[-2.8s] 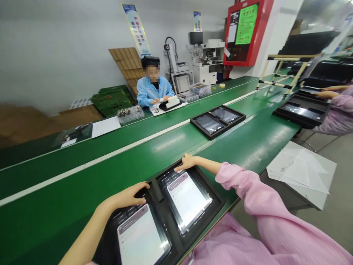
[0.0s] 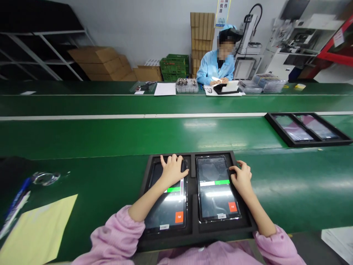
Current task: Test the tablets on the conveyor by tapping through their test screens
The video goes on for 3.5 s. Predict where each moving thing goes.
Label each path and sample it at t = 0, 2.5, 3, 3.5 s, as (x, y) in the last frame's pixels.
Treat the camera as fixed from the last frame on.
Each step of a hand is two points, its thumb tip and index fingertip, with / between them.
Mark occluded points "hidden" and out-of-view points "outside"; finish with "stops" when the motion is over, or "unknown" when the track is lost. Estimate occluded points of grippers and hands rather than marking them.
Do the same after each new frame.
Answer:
right hand: (235, 174)/(229, 170) (240, 145)/(241, 150) (245, 141)/(250, 149) (281, 138)/(271, 144)

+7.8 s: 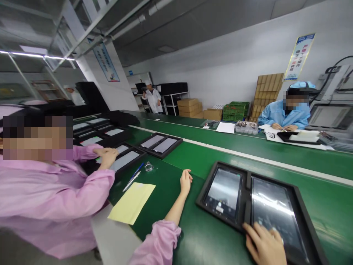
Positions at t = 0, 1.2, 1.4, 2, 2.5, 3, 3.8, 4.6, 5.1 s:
black foam tray with two tablets: (160, 144) (170, 147) (183, 153) (223, 199) (238, 241) (240, 248) stops
left hand: (186, 169)/(190, 171) (179, 159)/(177, 159) (193, 164)/(191, 165) outside outside (198, 225)/(198, 210) (200, 204)/(196, 187) (200, 208)/(200, 191) (204, 211)/(200, 191)

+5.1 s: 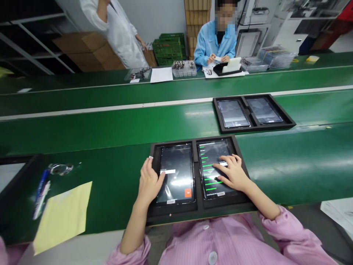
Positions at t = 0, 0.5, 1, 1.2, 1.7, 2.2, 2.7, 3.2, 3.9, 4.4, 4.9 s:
left hand: (163, 170)/(151, 157) (160, 162)/(161, 156) (177, 154)/(183, 153) (178, 154)/(182, 155) (178, 151)/(181, 150) (174, 147)/(178, 147) (178, 148)/(180, 151) (177, 149)/(176, 150) (181, 153)/(178, 150) (176, 145)/(177, 149) (190, 159)/(188, 148)
right hand: (217, 174)/(214, 166) (218, 166)/(218, 158) (218, 147)/(216, 146) (218, 149)/(218, 151) (227, 141)/(222, 146) (227, 140)/(222, 143) (223, 139)/(225, 143) (217, 139)/(225, 141) (217, 151)/(224, 143) (232, 147)/(226, 143) (237, 156)/(232, 153)

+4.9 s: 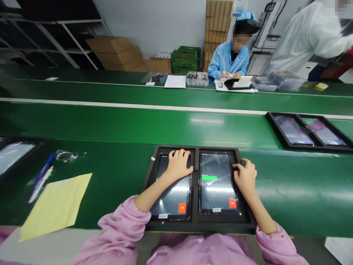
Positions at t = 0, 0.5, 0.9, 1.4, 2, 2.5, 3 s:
left hand: (191, 166)/(190, 155) (190, 163)/(189, 155) (190, 162)/(190, 155) (181, 181)/(190, 154) (184, 159)/(188, 153) (174, 150)/(179, 149) (165, 146)/(171, 143)
right hand: (238, 170)/(233, 167) (238, 171)/(233, 166) (238, 170)/(232, 164) (234, 170)/(230, 169) (230, 171)/(230, 178) (236, 165)/(237, 162) (244, 164)/(238, 170)

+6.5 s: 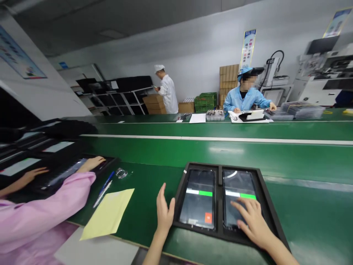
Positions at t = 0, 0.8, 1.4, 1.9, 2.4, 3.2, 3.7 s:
black foam tray with two tablets: (220, 199) (217, 177) stops
left hand: (170, 196)/(164, 184) (185, 169)/(178, 163) (210, 154)/(211, 156) (213, 156)/(211, 157) (212, 160)/(210, 157) stops
right hand: (236, 217)/(230, 203) (230, 188)/(226, 189) (232, 189)/(225, 185) (235, 186)/(227, 183) (233, 181)/(228, 186) (249, 164)/(243, 161) (231, 181)/(225, 185)

